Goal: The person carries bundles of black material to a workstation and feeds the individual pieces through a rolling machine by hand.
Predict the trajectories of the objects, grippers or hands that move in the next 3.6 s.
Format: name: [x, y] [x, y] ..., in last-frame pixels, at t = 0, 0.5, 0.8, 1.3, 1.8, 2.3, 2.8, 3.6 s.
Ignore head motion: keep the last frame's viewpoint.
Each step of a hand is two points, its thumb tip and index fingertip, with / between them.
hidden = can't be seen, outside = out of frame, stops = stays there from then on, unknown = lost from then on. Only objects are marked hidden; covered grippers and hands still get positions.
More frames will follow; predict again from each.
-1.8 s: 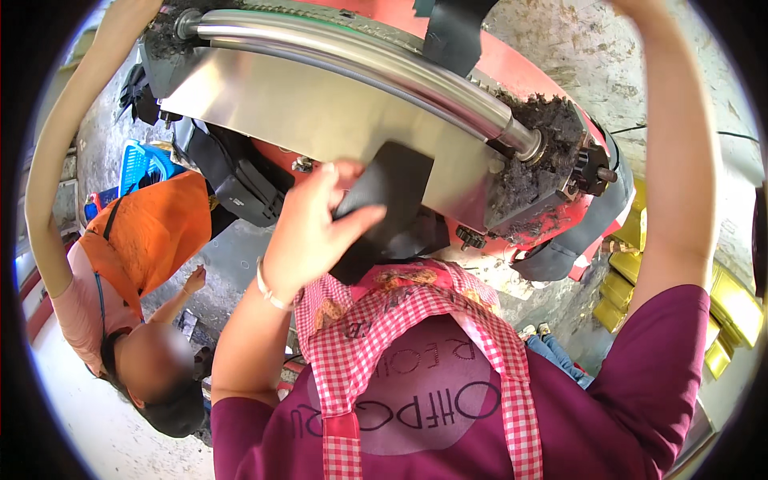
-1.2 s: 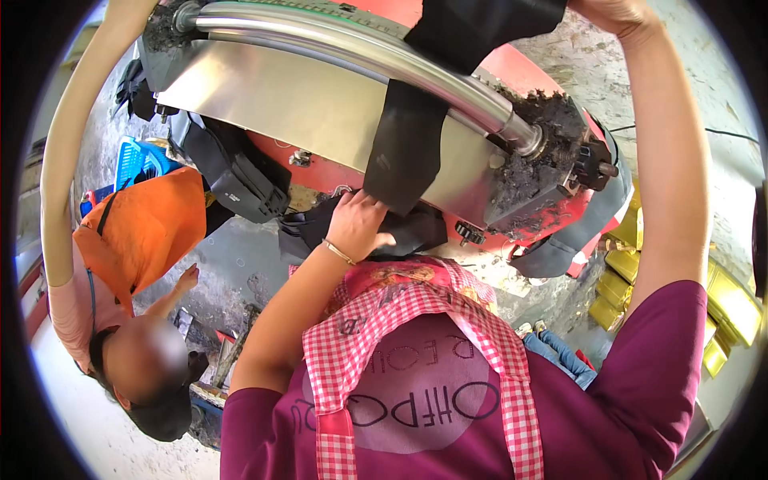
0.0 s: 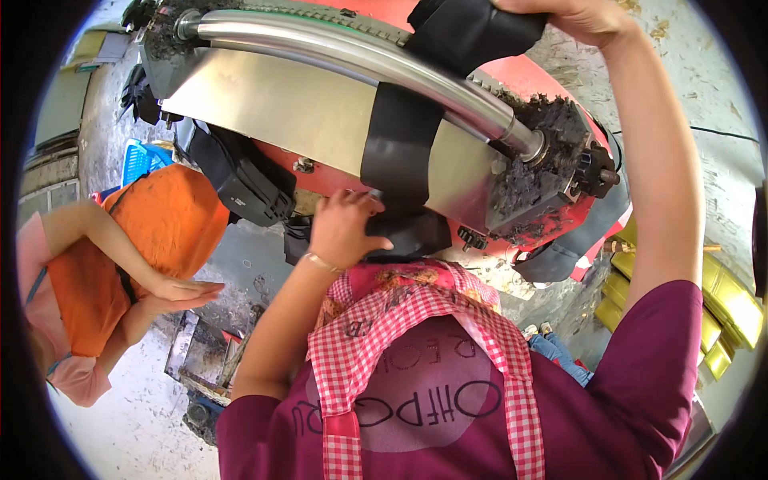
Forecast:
bundle of black material pieces: [486, 24] [481, 26] [460, 43] [527, 12] [435, 17] [506, 25] [478, 20] [462, 45]
black material piece: hidden [408, 210] [415, 144] [418, 102] hidden hidden hidden hidden
black material piece: hidden hidden hidden hidden [415, 163] [406, 139] hidden hidden
black material piece: hidden hidden hidden hidden hidden hidden [404, 208] [407, 138]
left hand: [386, 238]/[378, 207] [381, 224]/[378, 201] [404, 157]/[375, 119] [389, 228]/[389, 215] [397, 149]/[377, 122] [399, 222]/[386, 201] [382, 218]/[383, 189] [401, 164]/[367, 115]
right hand: outside outside [465, 74]/[457, 60] outside [457, 66]/[452, 47] [524, 15]/outside outside [459, 70]/[458, 61]

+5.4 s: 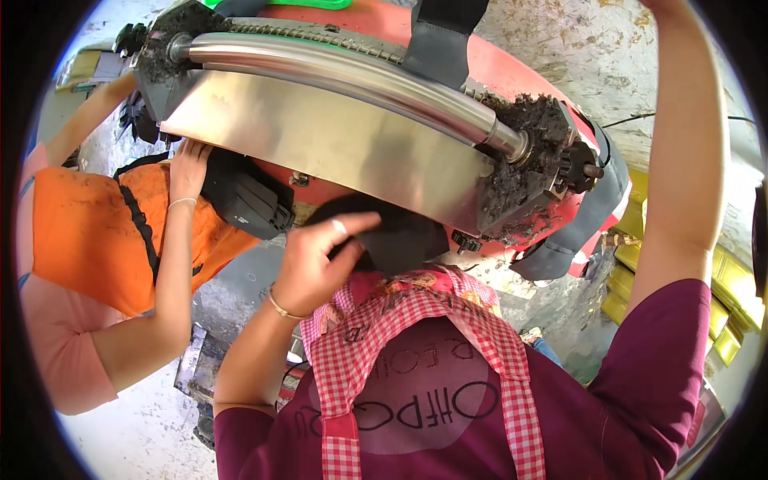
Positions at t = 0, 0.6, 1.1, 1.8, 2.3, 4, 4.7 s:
bundle of black material pieces: hidden [465, 32] [435, 30] [449, 33] [445, 32] hidden [578, 5]
black material piece: [394, 240] [378, 144] hidden hidden hidden hidden hidden
black material piece: hidden hidden [395, 234] [376, 149] hidden hidden hidden
left hand: [357, 244]/[371, 221] [368, 243]/[358, 223] [375, 242]/[376, 215] [384, 240]/[366, 212] [367, 247]/[359, 239] [293, 234]/[289, 223] [379, 246]/[371, 234]

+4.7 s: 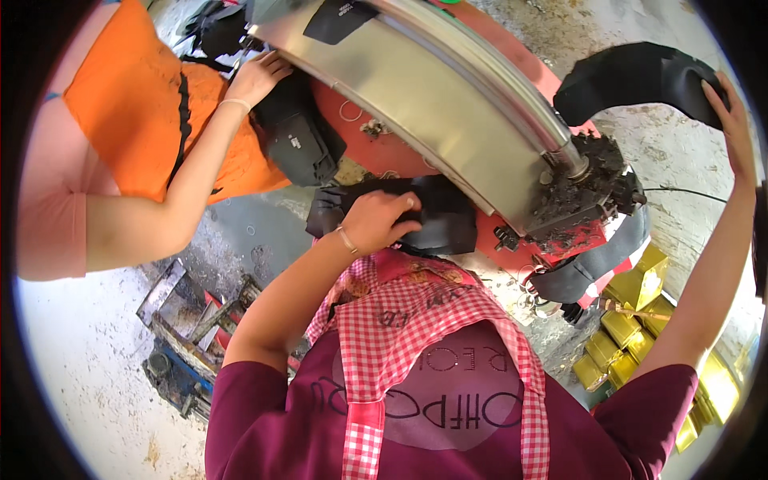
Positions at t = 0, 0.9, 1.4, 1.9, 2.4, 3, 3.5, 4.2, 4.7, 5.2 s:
bundle of black material pieces: [642, 74] [530, 77] [595, 9] hidden [726, 102] [608, 232] [607, 249] [593, 243] stops
black material piece: [414, 210] [455, 128] [541, 77] hidden hidden hidden hidden hidden hidden hidden
black material piece: hidden [519, 57] [519, 57] [519, 57] [519, 57] [519, 57] [519, 57] [519, 57] [519, 57] [502, 75]
left hand: [413, 226]/[410, 213] [433, 157]/[422, 119] [492, 43]/outside unknown
right hand: [703, 77]/[706, 64] [525, 82]/[531, 74] outside unknown

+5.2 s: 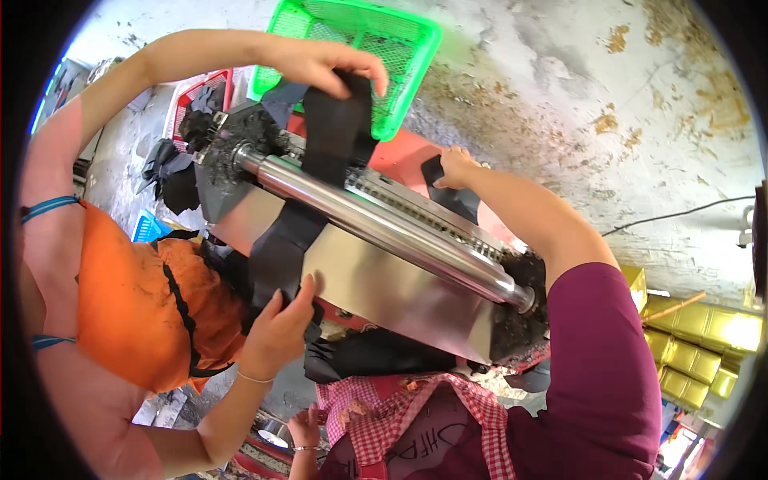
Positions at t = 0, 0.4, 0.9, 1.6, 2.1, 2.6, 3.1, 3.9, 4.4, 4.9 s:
black material piece: [450, 190] [457, 193] [527, 202] [567, 320] [566, 331] [566, 331] hidden hidden hidden hidden
black material piece: hidden hidden hidden hidden hidden [410, 347] [412, 367] [422, 296] [428, 289] [467, 200]
left hand: [343, 166]/[334, 161] [329, 346]/[329, 340] [380, 273]/[461, 275] [601, 240]/[597, 201] [390, 385]/[382, 381] [404, 356]/[400, 340] [405, 366]/[406, 351] [418, 310]/[400, 286] [398, 361]/[392, 342] [401, 355]/[392, 325]
right hand: [439, 190]/[446, 167] [444, 179]/[452, 166] [543, 209]/[523, 186] [525, 392]/[531, 376] [572, 364]/[581, 359] [590, 307]/[596, 298] [517, 259]/[511, 234] [447, 227]/[438, 226] [518, 153]/[509, 155] [514, 128]/[492, 124]

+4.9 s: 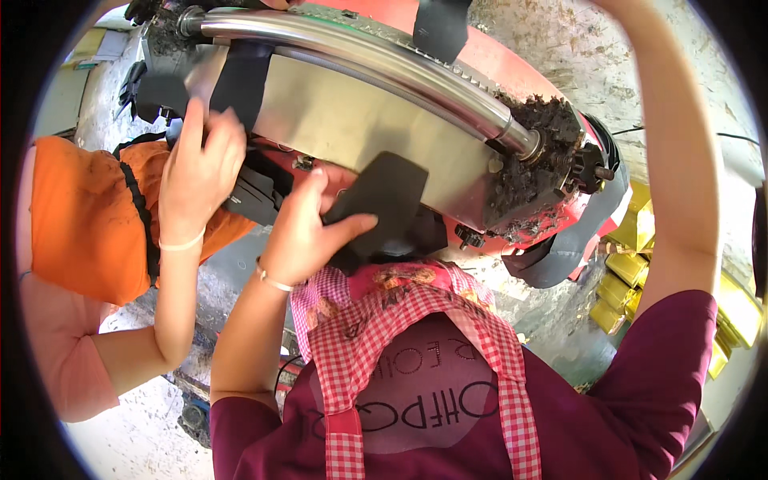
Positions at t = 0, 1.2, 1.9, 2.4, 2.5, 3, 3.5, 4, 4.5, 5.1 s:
black material piece: hidden [377, 207] [384, 139] hidden hidden hidden hidden hidden hidden hidden
black material piece: hidden hidden hidden [394, 216] [395, 162] [391, 138] hidden hidden hidden hidden
black material piece: hidden hidden hidden hidden hidden hidden [387, 223] [408, 162] [387, 144] hidden
bundle of black material pieces: hidden [436, 29] [492, 22] [443, 33] [422, 30] [479, 30] [449, 28] [428, 36] [470, 25] [455, 20]
left hand: [367, 222]/[355, 185] [364, 213]/[357, 173] [377, 232]/[371, 212] [369, 240]/[368, 197] [382, 179]/[367, 150] [375, 237]/[362, 217] [380, 253]/[382, 218] [389, 172]/[377, 138] [382, 243]/[377, 219] [382, 246]/[371, 238]
right hand: outside outside outside outside [455, 47]/[443, 41] [481, 4]/outside outside [455, 77]/[439, 66] outside outside

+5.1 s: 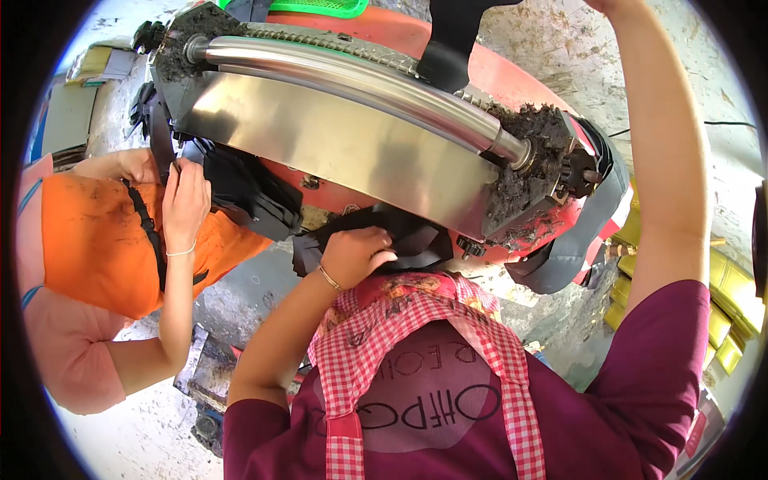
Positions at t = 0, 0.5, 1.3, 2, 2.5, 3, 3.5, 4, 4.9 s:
black material piece: [396, 238] [405, 186] [426, 126] hidden hidden hidden hidden hidden hidden
black material piece: hidden hidden hidden [407, 243] [395, 210] [397, 160] hidden hidden hidden
black material piece: hidden hidden hidden hidden hidden hidden [396, 238] [409, 171] hidden
bundle of black material pieces: [454, 36] [425, 52] [477, 35] [461, 42] [453, 37] [474, 48] [454, 49] [432, 57] [458, 47]
left hand: [393, 257]/[382, 249] [399, 197]/[381, 175] [320, 194]/[315, 202] [400, 235]/[393, 221] [373, 216]/[358, 185] [376, 242]/[359, 217] [379, 254]/[381, 246] [370, 163]/[356, 149] [384, 256]/[388, 232]
right hand: outside [451, 72]/[444, 72] outside outside [463, 42]/[451, 39] [473, 31]/[474, 34] outside [450, 79]/[442, 72] outside

